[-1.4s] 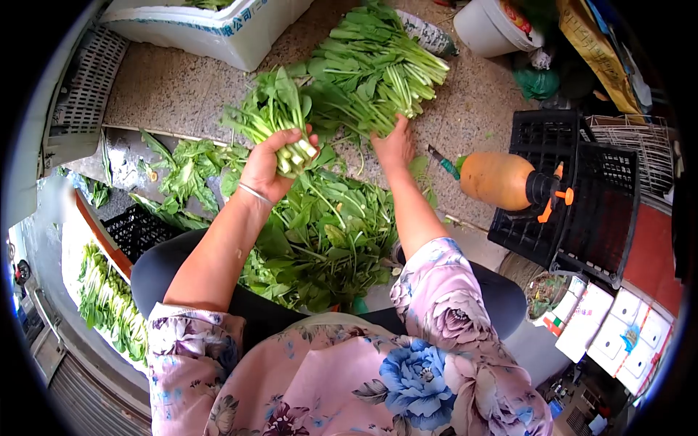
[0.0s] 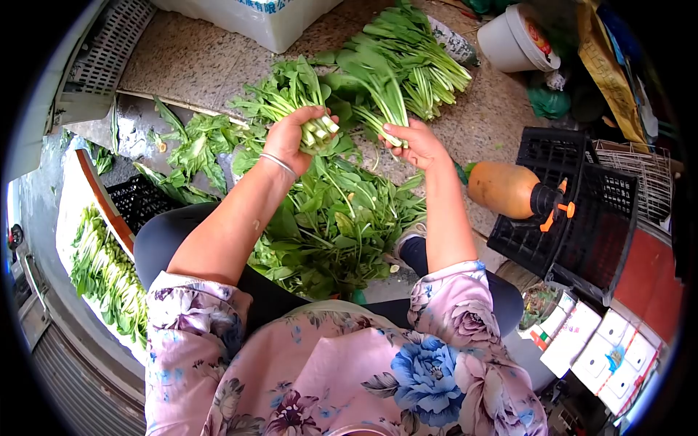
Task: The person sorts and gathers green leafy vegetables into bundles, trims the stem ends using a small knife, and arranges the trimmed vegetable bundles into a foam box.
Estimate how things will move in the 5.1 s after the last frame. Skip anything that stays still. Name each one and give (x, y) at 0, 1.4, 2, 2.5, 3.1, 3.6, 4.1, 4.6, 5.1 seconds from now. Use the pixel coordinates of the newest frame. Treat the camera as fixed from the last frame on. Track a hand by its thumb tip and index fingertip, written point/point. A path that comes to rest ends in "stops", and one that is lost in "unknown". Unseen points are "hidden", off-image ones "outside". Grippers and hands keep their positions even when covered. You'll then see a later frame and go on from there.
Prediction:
large bunch of leafy greens: (297, 104) (366, 118) (353, 111) (221, 168) (193, 277) (230, 286) (238, 302) (272, 308) (282, 321)
left hand: (320, 108)/(323, 108) (354, 161)/(348, 141) (380, 151)/(377, 142) (295, 246)/(303, 221) (282, 342)/(256, 302) (303, 341)/(268, 308) (289, 378)/(266, 344) (299, 326)/(305, 285) (303, 335)/(282, 285)
right hand: (385, 126)/(385, 126) (376, 153)/(376, 137) (374, 147)/(380, 137) (295, 284)/(280, 207) (285, 342)/(256, 301) (311, 321)/(294, 273) (322, 313)/(306, 271) (397, 266)/(406, 201) (342, 339)/(333, 273)

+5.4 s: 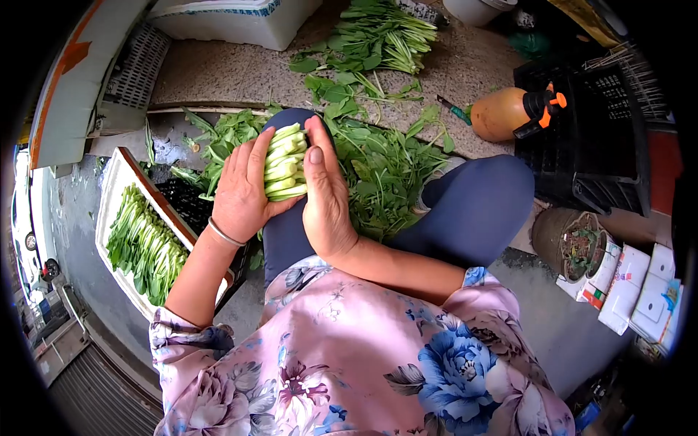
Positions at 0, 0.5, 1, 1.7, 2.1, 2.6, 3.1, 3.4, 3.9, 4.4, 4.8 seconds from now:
large bunch of leafy greens: (275, 161) (257, 162) (195, 102) (361, 55) (373, 73) (377, 58) (369, 36) (372, 30) (373, 24) (363, 18) (363, 14)
small green-handled knife: (455, 110) (459, 110) (463, 95) (471, 44) (428, 43) (446, 54) (410, 52) (418, 60) (424, 36) (411, 51) (420, 53)
left hand: (295, 194)/(270, 127) (270, 193)/(244, 134) (220, 133)/(191, 69) (374, 44)/(378, 10) (394, 54)/(398, 36) (395, 63)/(391, 26) (382, 60)/(372, 16) (382, 63)/(374, 18) (386, 53)/(371, 7) (381, 39)/outside (378, 34)/outside
right hand: (318, 153)/(317, 123) (438, 103)/(443, 90) (450, 118)/(453, 111) (432, 11)/(425, 25) (383, 19)/(398, 24) (423, 8)/(411, 7) (403, 38)/(387, 2) (416, 47)/(394, 21) (412, 34)/(404, 2) (397, 40)/(384, 3) (399, 36)/outside

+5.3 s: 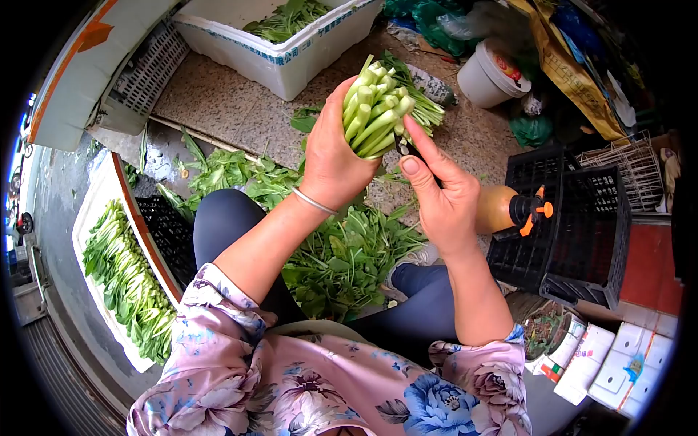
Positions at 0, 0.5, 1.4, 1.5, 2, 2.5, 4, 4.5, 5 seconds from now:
large bunch of leafy greens: (374, 114) (384, 127) (388, 129) (384, 131) (388, 147) (386, 151) (376, 192) (376, 208) (372, 219)
small green-handled knife: (414, 155) (422, 161) (460, 131) (457, 137) (442, 178) (434, 171) (447, 200) (439, 201) (446, 224)
left hand: (383, 132)/(356, 79) (393, 148)/(375, 90) (394, 149)/(374, 89) (396, 152)/(373, 88) (395, 172)/(392, 102) (386, 172)/(386, 112) (378, 223)/(409, 181) (372, 238)/(404, 201) (362, 252)/(400, 223)
right hand: (404, 160)/(410, 120) (416, 169)/(421, 121) (454, 142)/(466, 105) (448, 154)/(461, 107) (428, 178)/(429, 133) (426, 174)/(420, 142) (441, 208)/(441, 149) (438, 209)/(435, 171) (437, 234)/(425, 189)

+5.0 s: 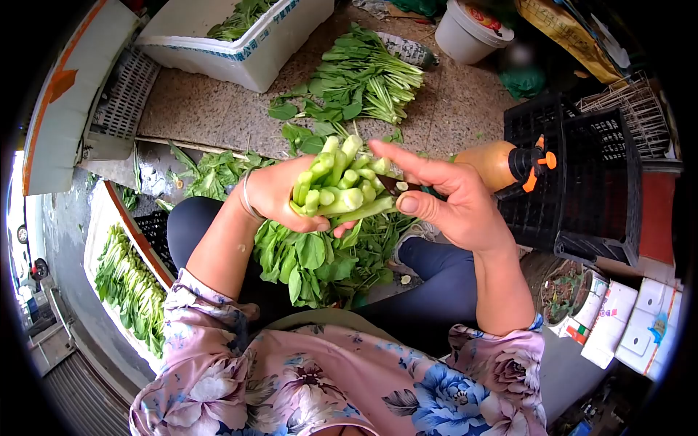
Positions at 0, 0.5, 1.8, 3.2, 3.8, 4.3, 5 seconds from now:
large bunch of leafy greens: (332, 196) (332, 199) (341, 204) (349, 196) (344, 145) (343, 139) (165, 155)
small green-handled knife: (410, 189) (423, 198) (404, 166) (409, 140) (399, 177) (391, 179) (428, 143)
left hand: (325, 234)/(366, 195) (326, 235)/(367, 194) (329, 240)/(366, 196) (346, 225)/(375, 167) (358, 168)/(347, 96) (354, 162)/(342, 95) (190, 144)/(143, 99)
right hand: (399, 202)/(380, 152) (409, 201)/(393, 154) (405, 179)/(391, 144) (404, 157)/(393, 129) (376, 185)/(367, 134) (370, 184)/(366, 131) (403, 102)/(407, 73)

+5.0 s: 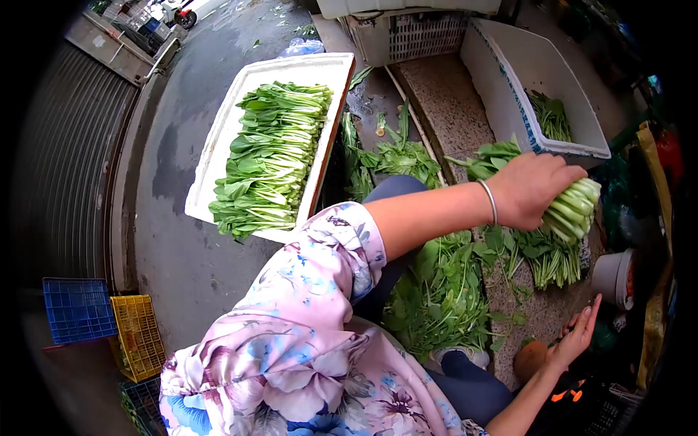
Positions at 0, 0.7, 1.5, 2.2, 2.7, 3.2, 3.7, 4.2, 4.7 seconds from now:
large bunch of leafy greens: (540, 196) (273, 62) (310, 78) (319, 80) stops
small green-handled knife: (567, 330) (496, 317) (501, 306) (539, 321) stops
small bunch of leafy greens: hidden hidden hidden (556, 254) (556, 254) (546, 250) (548, 249) (559, 241) (586, 236)
left hand: (549, 213)/(582, 177) (292, 63)/(310, 49) (294, 76)/(313, 55) (570, 258)/(570, 255) (563, 255)/(560, 255) (548, 251)/(548, 254) (543, 246)/(547, 254) (557, 248)/(559, 251) (585, 239)/(588, 244)
right hand: (590, 308)/(600, 296) (494, 319)/(502, 312) (488, 310)/(498, 305) (575, 292)/(575, 292) (571, 269)/(571, 268) (569, 277)/(571, 273) (561, 274)/(556, 271) (563, 268)/(559, 268) (568, 276)/(570, 267)

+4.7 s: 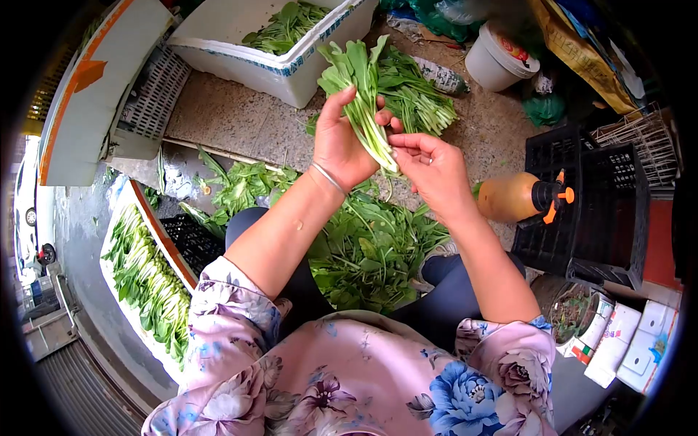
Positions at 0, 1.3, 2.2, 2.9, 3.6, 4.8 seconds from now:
small bunch of leafy greens: (361, 104) (384, 110) (344, 131) (331, 137) (351, 151) (334, 154)
left hand: (369, 103)/(380, 102) (394, 99)/(411, 108) (356, 125)/(363, 126) (345, 138)/(350, 139) (366, 155)/(367, 158) (351, 163)/(347, 168)
right hand: (393, 156)/(389, 143) (427, 134)/(425, 124) (424, 158)/(424, 159) (410, 150)/(407, 154) (377, 191)/(382, 183) (352, 178)/(358, 179)

